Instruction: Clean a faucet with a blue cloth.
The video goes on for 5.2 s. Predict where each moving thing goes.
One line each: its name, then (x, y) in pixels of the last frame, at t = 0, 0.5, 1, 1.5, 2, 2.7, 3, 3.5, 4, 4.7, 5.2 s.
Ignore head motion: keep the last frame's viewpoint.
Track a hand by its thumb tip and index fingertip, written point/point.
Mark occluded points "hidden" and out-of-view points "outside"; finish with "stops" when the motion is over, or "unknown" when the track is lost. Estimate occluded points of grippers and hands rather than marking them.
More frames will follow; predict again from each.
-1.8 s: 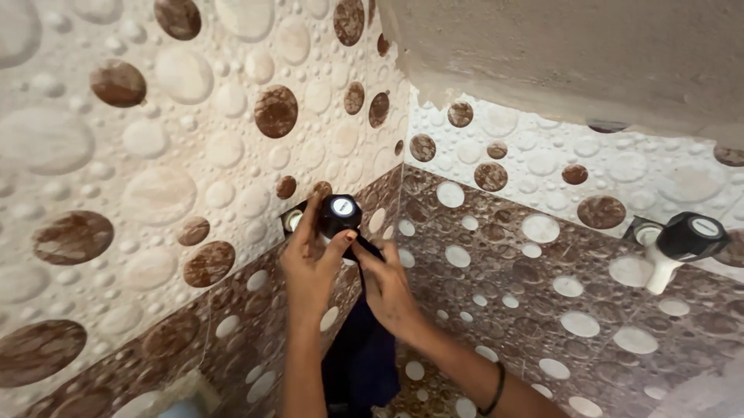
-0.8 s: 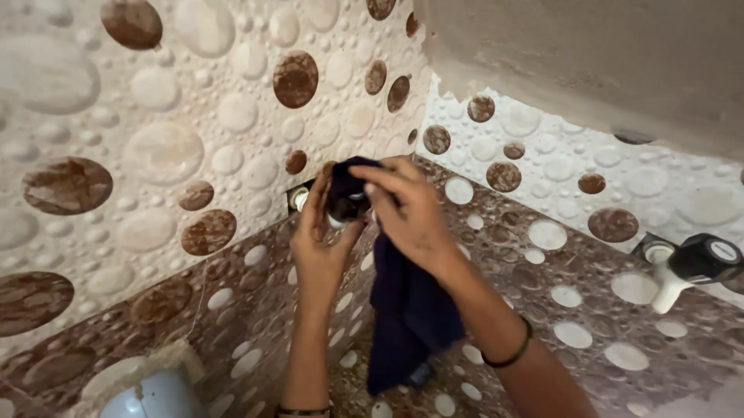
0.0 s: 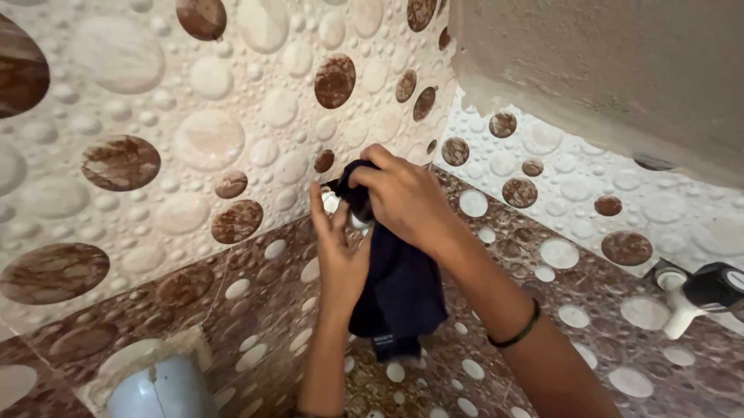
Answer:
dark blue cloth: (398, 279) (372, 256) (369, 235) (395, 249) (402, 254) (401, 271) (395, 271) (376, 271) (365, 262) (370, 271) (371, 279)
left hand: (374, 228)/(314, 188) (327, 257)/(321, 240) (347, 216)/(326, 186) (374, 250)/(346, 226) (377, 251)/(364, 236) (379, 262)/(375, 254) (360, 268)/(359, 253) (368, 266)/(355, 246) (361, 269)/(357, 259) (356, 272)/(346, 258) (357, 277)/(348, 257)
right hand: (375, 189)/(356, 184) (347, 175)/(364, 188) (340, 177)/(372, 195) (339, 203)/(360, 191) (342, 200)/(354, 196) (314, 181)/(373, 197) (331, 177)/(358, 182) (362, 207)/(366, 176) (357, 274)/(375, 233) (370, 248)/(364, 218) (353, 237)/(361, 217)

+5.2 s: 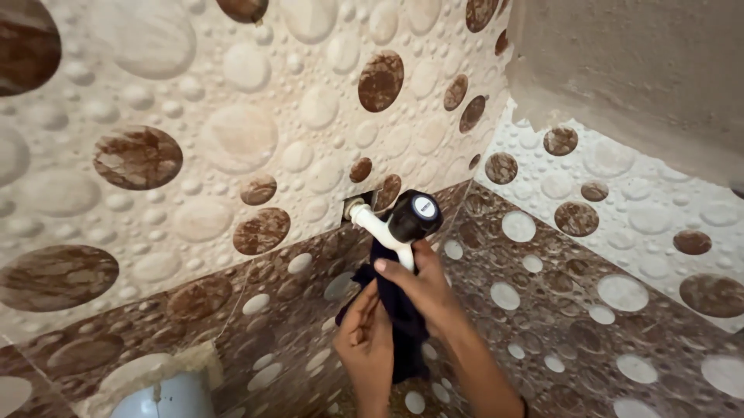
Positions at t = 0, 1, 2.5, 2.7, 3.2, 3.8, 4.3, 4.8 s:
dark blue cloth: (398, 311) (402, 330) (392, 255) (396, 274) (407, 282) (466, 323) (433, 263) (430, 265)
left hand: (382, 307)/(373, 284) (395, 318)/(394, 303) (395, 268)/(355, 221) (397, 282)/(364, 237) (413, 287)/(382, 257) (384, 331)/(371, 299) (416, 324)/(386, 278) (414, 332)/(392, 280)
right hand: (381, 263)/(389, 241) (413, 313)/(411, 297) (524, 356)/(521, 351) (519, 360)/(516, 350) (488, 372)/(489, 358) (471, 311)/(496, 277) (441, 257)/(412, 220) (442, 255)/(405, 222)

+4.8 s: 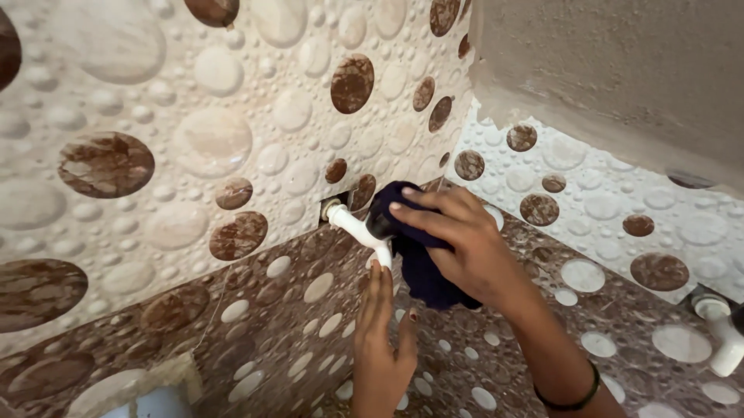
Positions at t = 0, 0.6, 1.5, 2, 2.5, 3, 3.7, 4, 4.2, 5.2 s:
dark blue cloth: (418, 250) (408, 239) (403, 254) (405, 269) (395, 280) (393, 284) (396, 287) (397, 281) (397, 274) (407, 298)
left hand: (404, 317)/(381, 268) (398, 314)/(384, 271) (390, 326)/(383, 274) (390, 328)/(381, 275) (378, 318)/(374, 272) (379, 317)/(370, 272) (383, 320)/(377, 276) (396, 322)/(387, 274) (401, 324)/(389, 272) (398, 311)/(373, 275)
right hand: (428, 240)/(394, 209) (398, 240)/(387, 224) (390, 265)/(392, 253) (400, 280)/(394, 259) (396, 281)/(386, 255) (402, 286)/(387, 258) (402, 280)/(389, 256) (405, 279)/(395, 257) (406, 273)/(399, 253) (405, 306)/(393, 260)

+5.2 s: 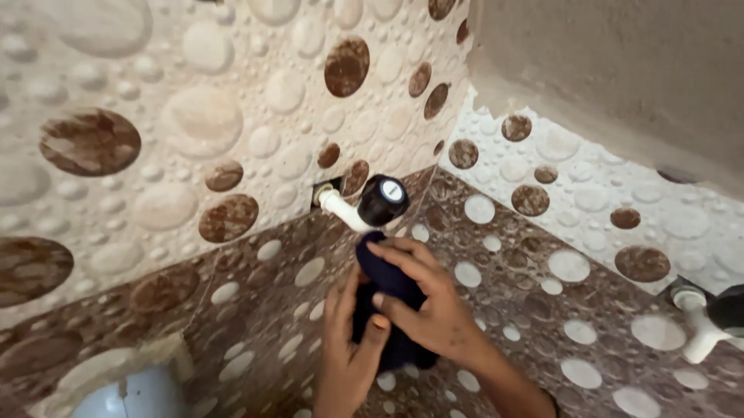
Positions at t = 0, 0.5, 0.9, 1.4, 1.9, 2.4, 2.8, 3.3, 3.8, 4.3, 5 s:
dark blue cloth: (386, 290) (341, 265) (361, 278) (352, 279) (317, 248) (343, 231) (327, 227) (330, 238) (344, 250) (350, 249) (336, 231)
left hand: (377, 304)/(354, 266) (348, 272)/(325, 250) (354, 245)/(355, 217) (344, 236)/(347, 209) (344, 231)/(348, 209) (342, 243)/(344, 211) (341, 237)/(339, 203) (343, 247)/(328, 212) (345, 250)/(332, 215) (341, 257)/(339, 221) (337, 239)/(340, 205)
right hand: (383, 299)/(370, 252) (371, 239)/(360, 214) (379, 228)/(365, 207) (376, 219)/(360, 199) (383, 216)/(370, 191) (379, 210)/(367, 188) (377, 210)/(365, 189) (371, 213)/(358, 192) stops

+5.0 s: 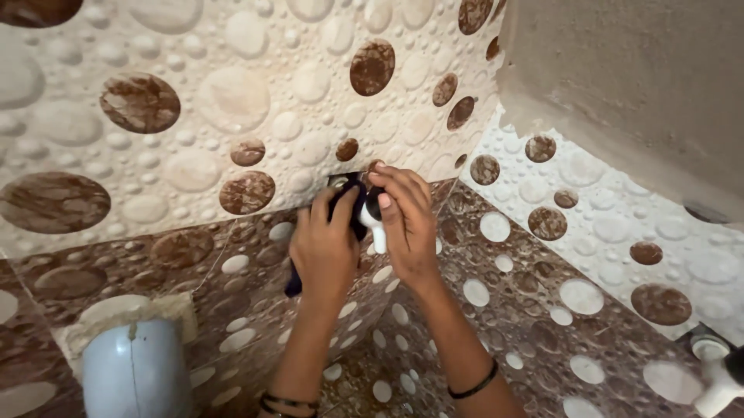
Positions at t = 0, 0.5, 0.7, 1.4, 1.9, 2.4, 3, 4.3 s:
dark blue cloth: (346, 211) (302, 232) (346, 214) (386, 274) (382, 281) (327, 266) (336, 221) (362, 242)
left hand: (346, 220)/(354, 188) (347, 204)/(353, 176) (348, 224)/(351, 190) (355, 223)/(354, 212) (357, 230)/(359, 213) (367, 275)/(362, 247) (339, 225)/(328, 189) (361, 249)/(353, 218)

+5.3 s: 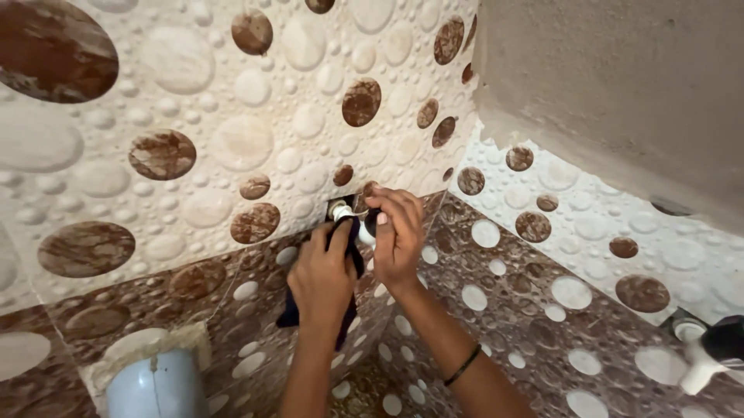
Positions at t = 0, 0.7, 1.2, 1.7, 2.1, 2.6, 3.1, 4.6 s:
dark blue cloth: (346, 261) (311, 259) (359, 278) (355, 260) (344, 286) (372, 322) (402, 294) (393, 222)
left hand: (346, 250)/(346, 219) (340, 232)/(342, 211) (349, 256)/(345, 223) (363, 266)/(356, 233) (377, 273)/(374, 251) (372, 284)/(364, 262) (330, 269)/(353, 248) (367, 287)/(358, 257)
right hand: (381, 214)/(372, 200) (379, 212)/(369, 201) (378, 212)/(368, 200) (374, 213)/(363, 197) (371, 217)/(361, 197) (367, 228)/(367, 196) (395, 292)/(415, 266) (382, 211)/(363, 203)

